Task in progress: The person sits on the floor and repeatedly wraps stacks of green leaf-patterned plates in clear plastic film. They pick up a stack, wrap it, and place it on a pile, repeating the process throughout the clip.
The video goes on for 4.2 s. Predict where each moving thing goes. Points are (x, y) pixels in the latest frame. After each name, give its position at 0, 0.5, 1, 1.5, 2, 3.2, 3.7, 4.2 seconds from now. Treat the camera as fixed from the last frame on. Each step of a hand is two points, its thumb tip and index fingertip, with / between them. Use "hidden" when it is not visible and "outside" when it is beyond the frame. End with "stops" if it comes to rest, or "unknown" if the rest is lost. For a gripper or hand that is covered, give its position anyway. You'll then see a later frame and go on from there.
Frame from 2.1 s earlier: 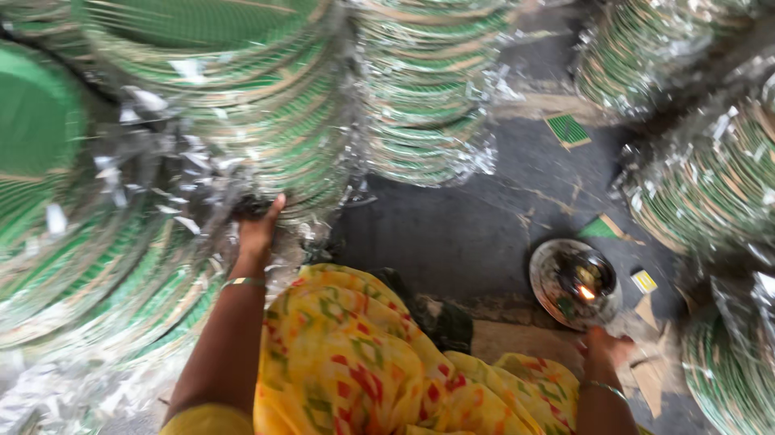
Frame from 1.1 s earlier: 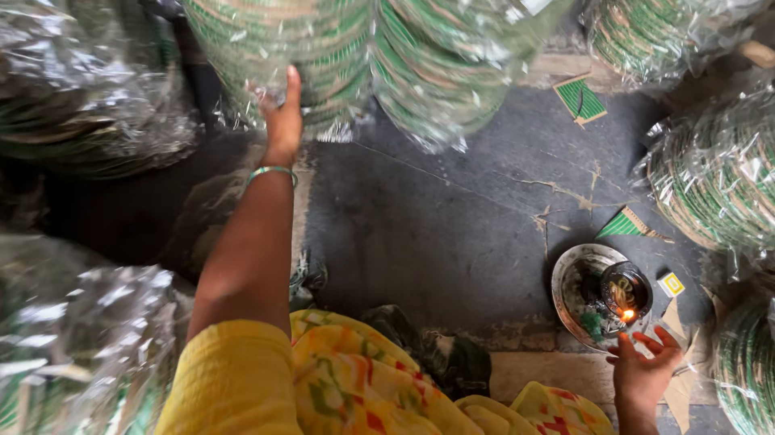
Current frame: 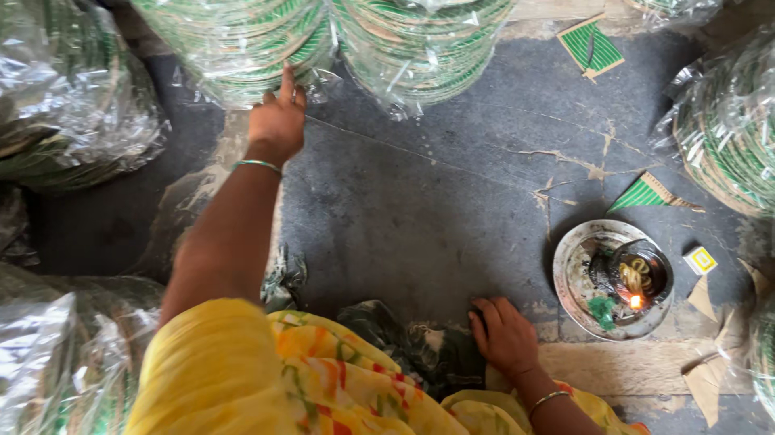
left hand: (291, 118)/(298, 84) (299, 67)/(304, 45) (299, 10)/outside outside (421, 95)/(437, 81) (396, 90)/(398, 59) (406, 62)/outside (409, 17)/outside
right hand: (473, 315)/(477, 303) (470, 309)/(473, 299) (471, 303)/(473, 295) (472, 298)/(474, 291) (474, 298)/(474, 289) (500, 302)/(498, 291) (515, 300)/(513, 290) (510, 299)/(508, 290)

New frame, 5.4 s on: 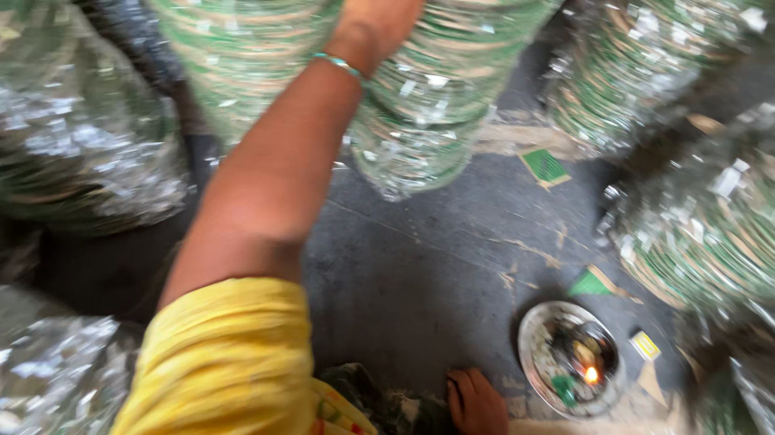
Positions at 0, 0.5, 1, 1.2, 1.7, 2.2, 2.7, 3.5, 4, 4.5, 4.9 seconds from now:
tall wrapped stack of green plates: (436, 91) (419, 80) (420, 79) (426, 78) (327, 127) stops
leaning wrapped stack of green plates: (702, 224) (702, 224) (702, 224) (702, 224) (702, 224) (702, 224) (687, 234) (555, 191) (550, 153) (644, 293) (644, 293)
right hand: (449, 384)/(449, 374) (432, 377)/(435, 365) (435, 374)/(435, 362) (434, 375)/(434, 362) (414, 388)/(419, 377) (720, 280)/(737, 296) (624, 276)/(627, 277) (440, 225)/(441, 224) (402, 268)/(406, 279) outside outside

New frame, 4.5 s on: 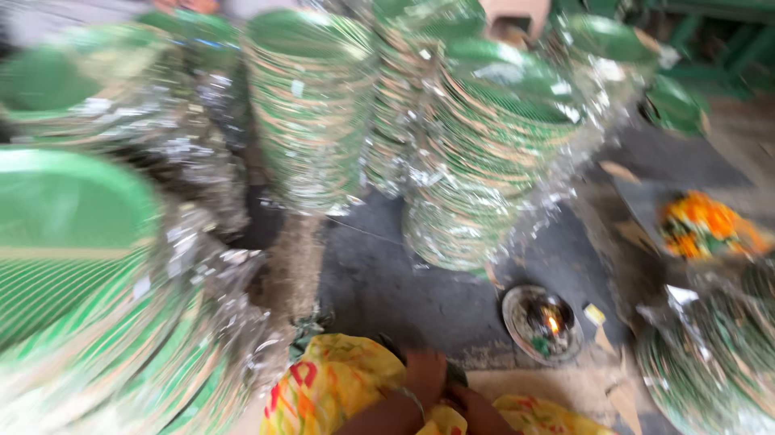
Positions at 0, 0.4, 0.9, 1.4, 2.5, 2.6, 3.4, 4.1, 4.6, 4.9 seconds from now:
left hand: (430, 375)/(432, 351) outside/(391, 425) outside outside outside outside (406, 342)/(401, 330) (418, 358)/(412, 346) (420, 363)/(414, 350) (421, 367)/(414, 354)
right hand: (449, 402)/(456, 406) (435, 428)/(441, 431) outside outside outside (425, 434)/(426, 432) (426, 418)/(421, 412) (429, 414)/(421, 414) stops

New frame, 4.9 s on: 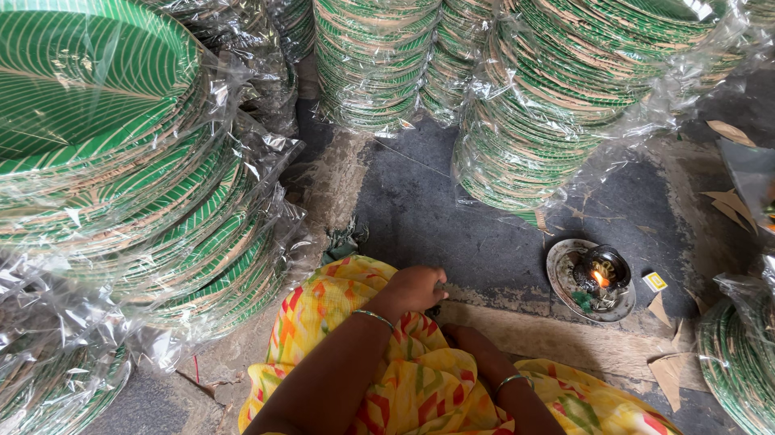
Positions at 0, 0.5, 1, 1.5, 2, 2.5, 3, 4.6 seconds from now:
wrapped bundle of green plates: (630, 19) (630, 19) (630, 19) (630, 19) (630, 19) (630, 19) (630, 19) (698, 25)
left hand: (445, 295)/(440, 282) (444, 305)/(438, 287) (442, 310)/(435, 290) (443, 313)/(433, 296) (443, 315)/(435, 296) (443, 316)/(434, 298) (442, 316)/(434, 297) outside
right hand: (446, 344)/(439, 343) (445, 343)/(437, 337) (443, 340)/(433, 340) (443, 344)/(436, 340) (442, 343)/(435, 338) (441, 344)/(435, 336) (441, 345)/(435, 337) (501, 272)/(515, 257)

